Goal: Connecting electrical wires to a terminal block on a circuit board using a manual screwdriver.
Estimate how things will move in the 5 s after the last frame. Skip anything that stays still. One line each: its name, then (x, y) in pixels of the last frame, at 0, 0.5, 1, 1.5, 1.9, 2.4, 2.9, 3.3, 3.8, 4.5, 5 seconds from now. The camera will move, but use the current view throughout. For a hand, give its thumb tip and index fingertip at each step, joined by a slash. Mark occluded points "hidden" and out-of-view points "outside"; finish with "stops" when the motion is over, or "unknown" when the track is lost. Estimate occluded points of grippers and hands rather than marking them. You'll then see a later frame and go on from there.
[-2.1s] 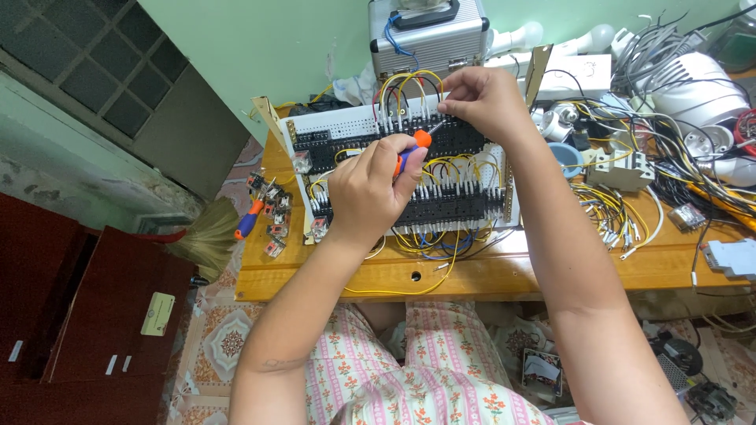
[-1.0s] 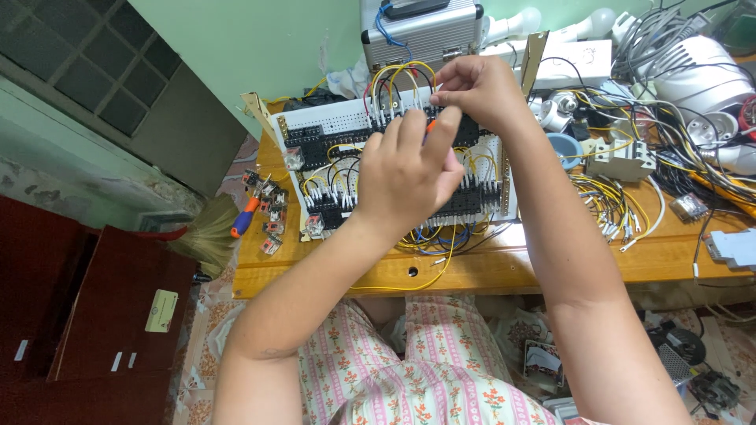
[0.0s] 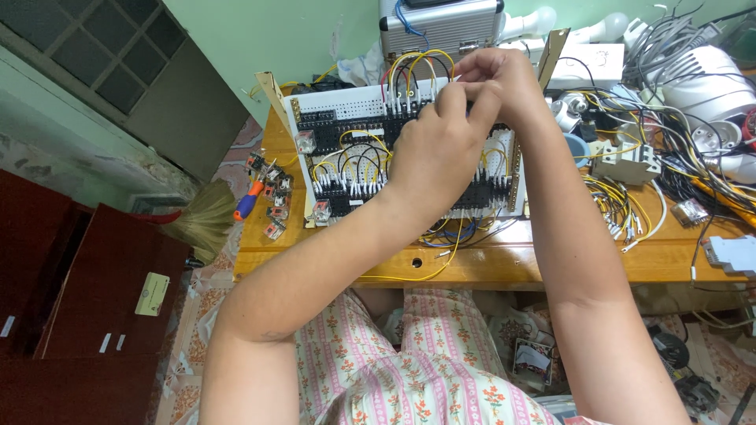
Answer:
orange and blue screwdriver: hidden hidden hidden (370, 209) (329, 310) (321, 332) (317, 333) (320, 331) (323, 333) (325, 333) (351, 335)
short black jumper wire: hidden hidden hidden hidden hidden hidden hidden hidden hidden (646, 138) (471, 249)
left hand: (466, 116)/(482, 92) (474, 108)/(483, 84) (487, 128)/(540, 114) (371, 211)/(362, 192) (301, 297)/(306, 293) (299, 326)/(304, 323) (295, 325)/(304, 321) (296, 322)/(303, 318) (297, 321)/(304, 316) (301, 320)/(306, 317) (338, 307)/(341, 297)
right hand: (460, 88)/(456, 77) (463, 91)/(457, 77) (457, 85)/(456, 74) (451, 89)/(459, 79) (451, 89)/(457, 79) (462, 207)/(458, 202) (631, 225)/(635, 220) (598, 193)/(607, 182) (633, 190)/(633, 188) (666, 126)/(670, 130) (485, 250)/(485, 247)

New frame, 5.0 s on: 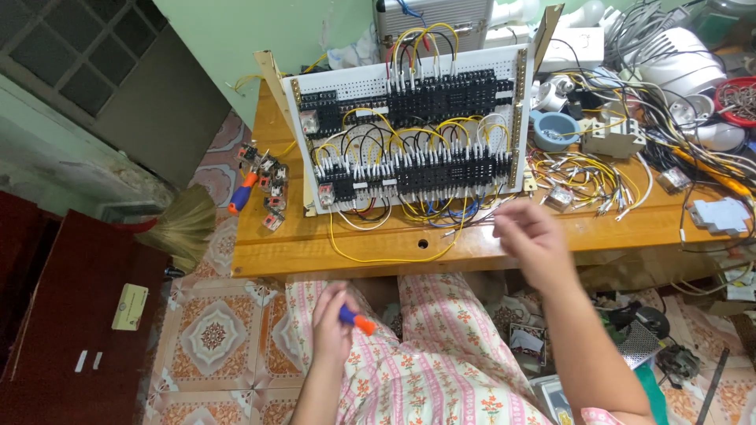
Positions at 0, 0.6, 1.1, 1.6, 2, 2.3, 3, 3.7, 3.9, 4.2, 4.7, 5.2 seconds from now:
orange and blue screwdriver: (359, 322) (418, 275) (392, 198) (412, 106) (436, 101) (432, 91) (439, 101) (427, 109) (432, 102) (438, 100) (440, 107) (411, 110)
short black jumper wire: (482, 221) (450, 224) (471, 106) (439, 49) stops
left hand: (344, 295)/(346, 285) (432, 241)/(437, 241) (385, 208)/(384, 171) (415, 126)/(409, 99) (443, 135)/(459, 98) (443, 129)/(454, 70) (450, 100)/(442, 72) (430, 125)/(429, 85) (451, 105)/(433, 81) (458, 105)/(439, 70) (457, 105)/(439, 80) (415, 132)/(406, 108)
right hand: (496, 221)/(495, 218) (443, 229)/(435, 213) (472, 115)/(470, 103) (425, 68)/(428, 57) (420, 71)/(419, 59) (419, 67)/(420, 55) (422, 69)/(419, 56) stops

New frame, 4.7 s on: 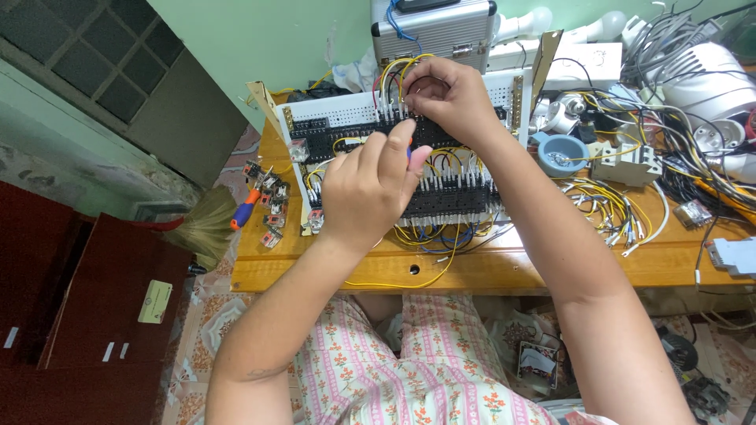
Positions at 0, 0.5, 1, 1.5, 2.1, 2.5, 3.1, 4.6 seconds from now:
orange and blue screwdriver: (410, 150) (378, 155) (384, 153) (397, 144) hidden hidden (406, 150) hidden
left hand: (428, 149)/(408, 123) (384, 175)/(372, 154) (386, 170)/(379, 147) (409, 165)/(411, 140) (412, 159)/(414, 126) (398, 165)/(420, 115) (405, 171)/(441, 134) (413, 161)/(415, 138)

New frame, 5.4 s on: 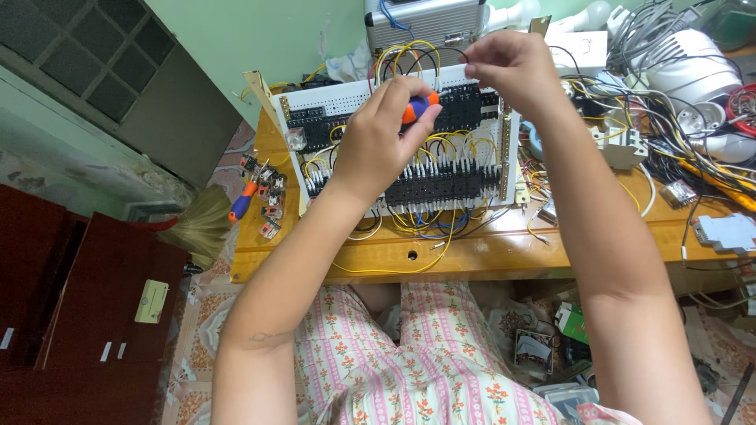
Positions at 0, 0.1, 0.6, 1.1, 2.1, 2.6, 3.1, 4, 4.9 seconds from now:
orange and blue screwdriver: (424, 104) (430, 104) (446, 103) (443, 106) (446, 99) (447, 95) (436, 103) (413, 118) (415, 117)
short black jumper wire: (439, 48) (433, 45) (434, 46) (428, 45) stops
left hand: (435, 114)/(426, 98) (440, 110)/(433, 97) (455, 104)/(450, 94) (451, 105)/(449, 96) (474, 139)/(483, 78) (470, 122)/(481, 54) (491, 110)/(472, 50) (419, 115)/(410, 93) (421, 115)/(412, 92)
right hand: (462, 70)/(466, 59) (458, 64)/(458, 55) (453, 73)/(455, 62) (444, 74)/(448, 65) (446, 75)/(450, 63) (446, 71)/(451, 65) (454, 72)/(450, 68) (445, 70)/(451, 63) (444, 75)/(450, 66)

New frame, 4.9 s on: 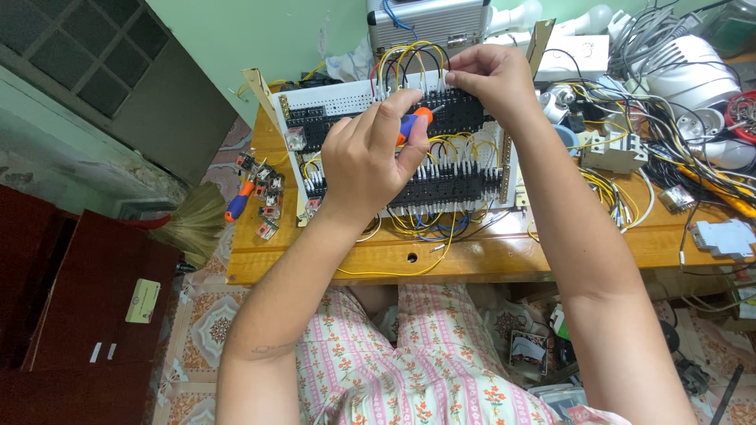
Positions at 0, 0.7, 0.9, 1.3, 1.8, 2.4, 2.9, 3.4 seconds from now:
orange and blue screwdriver: (417, 119) (423, 114) (428, 111) (434, 108) hidden hidden (455, 109) (465, 125)
left hand: (423, 118)/(415, 95) (430, 113)/(424, 91) (434, 109)/(430, 90) (439, 107)/(438, 85) (453, 115)/(461, 85) (459, 149)/(482, 102) (465, 130)/(497, 124) (480, 137)/(502, 139)

